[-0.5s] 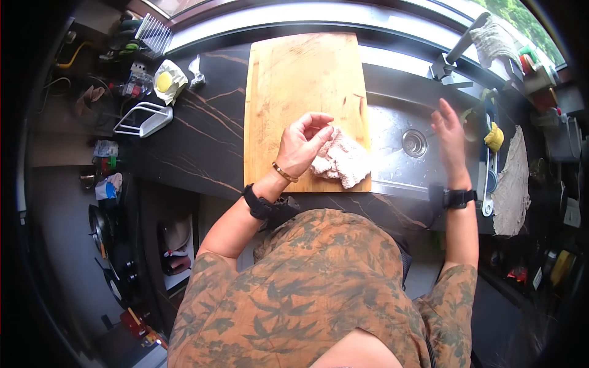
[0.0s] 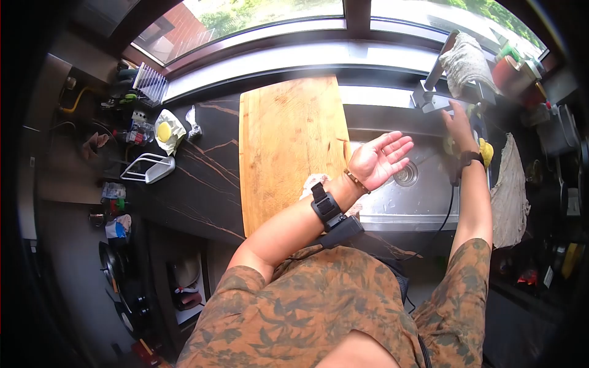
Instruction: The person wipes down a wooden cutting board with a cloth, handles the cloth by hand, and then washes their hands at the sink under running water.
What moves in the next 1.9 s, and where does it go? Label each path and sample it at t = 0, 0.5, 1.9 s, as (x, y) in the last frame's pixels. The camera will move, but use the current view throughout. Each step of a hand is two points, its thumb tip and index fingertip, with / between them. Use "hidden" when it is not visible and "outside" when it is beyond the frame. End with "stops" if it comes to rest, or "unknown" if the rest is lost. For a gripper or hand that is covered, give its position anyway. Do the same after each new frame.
chrome faucet lever: (443, 109) (440, 108) (432, 102)
left hand: (385, 133)/(400, 133) (434, 136)/(436, 130) (439, 125)/(443, 120)
right hand: (443, 112)/(451, 100) (443, 120)/(452, 104) (448, 120)/(433, 108)

